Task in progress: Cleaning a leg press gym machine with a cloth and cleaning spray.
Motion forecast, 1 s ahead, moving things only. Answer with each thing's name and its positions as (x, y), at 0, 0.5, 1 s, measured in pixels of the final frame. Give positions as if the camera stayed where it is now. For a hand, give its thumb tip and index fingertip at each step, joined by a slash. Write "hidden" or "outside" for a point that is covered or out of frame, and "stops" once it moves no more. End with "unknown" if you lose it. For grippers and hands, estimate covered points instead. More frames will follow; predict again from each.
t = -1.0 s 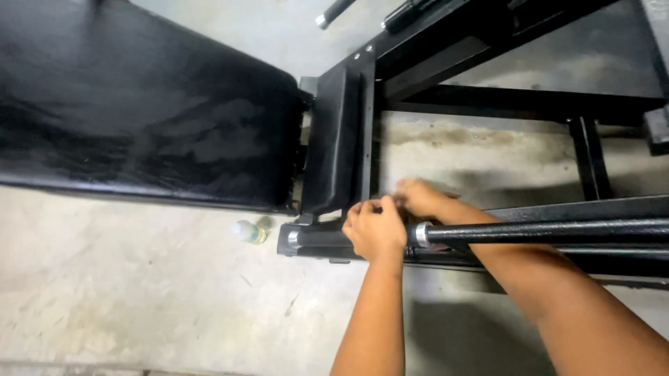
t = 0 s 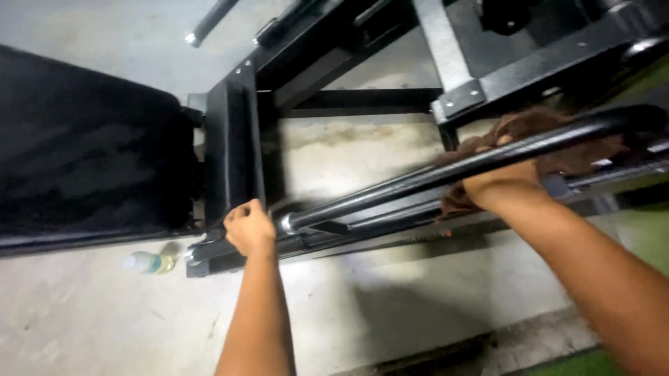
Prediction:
brown cleaning cloth: (517, 155) (424, 199) (490, 166)
left hand: (255, 202)/(253, 206) (287, 196)/(278, 190) (425, 122)/(410, 121)
right hand: (458, 169)/(467, 162) (367, 229)/(365, 220) (475, 206)/(464, 197)

